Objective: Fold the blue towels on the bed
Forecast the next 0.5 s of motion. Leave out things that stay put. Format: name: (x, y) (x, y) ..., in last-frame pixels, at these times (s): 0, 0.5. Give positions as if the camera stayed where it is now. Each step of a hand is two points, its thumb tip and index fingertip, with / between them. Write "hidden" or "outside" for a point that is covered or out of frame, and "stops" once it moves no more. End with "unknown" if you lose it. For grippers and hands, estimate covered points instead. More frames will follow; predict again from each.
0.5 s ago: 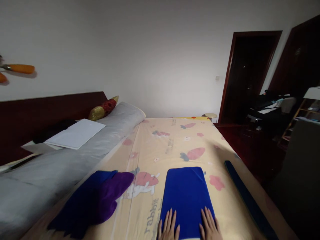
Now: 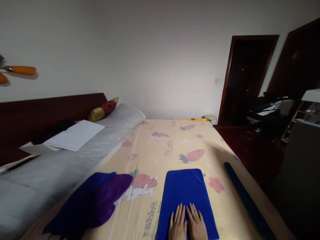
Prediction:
right hand: (189, 220)/(187, 207) (190, 213)/(190, 202)

